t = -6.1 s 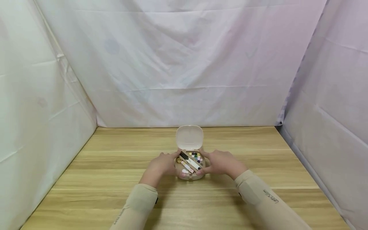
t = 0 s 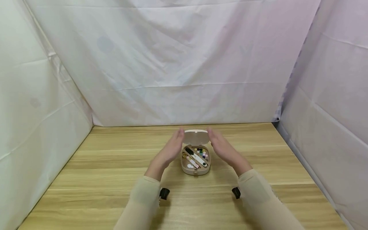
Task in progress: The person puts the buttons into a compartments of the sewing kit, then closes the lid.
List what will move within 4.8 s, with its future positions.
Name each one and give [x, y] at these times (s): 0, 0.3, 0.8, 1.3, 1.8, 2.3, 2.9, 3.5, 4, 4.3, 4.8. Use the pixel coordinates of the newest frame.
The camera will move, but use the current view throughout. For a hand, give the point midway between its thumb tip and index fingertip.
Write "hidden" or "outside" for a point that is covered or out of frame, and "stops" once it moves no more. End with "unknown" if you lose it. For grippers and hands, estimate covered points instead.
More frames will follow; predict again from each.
left hand: [183, 129] [182, 139] [183, 146] [185, 153] [185, 157] [189, 161] [188, 162] [188, 156] [188, 156] [188, 155] [189, 152]
right hand: [208, 131] [210, 138] [209, 145] [207, 149] [205, 156] [204, 159] [203, 160] [204, 156] [204, 158] [204, 156] [205, 153]

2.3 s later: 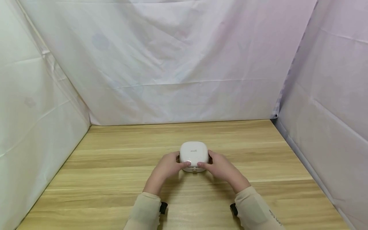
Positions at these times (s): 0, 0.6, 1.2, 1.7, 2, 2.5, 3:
left hand: [187, 159] [187, 160] [186, 154] [186, 155] [186, 154] [187, 151] unknown

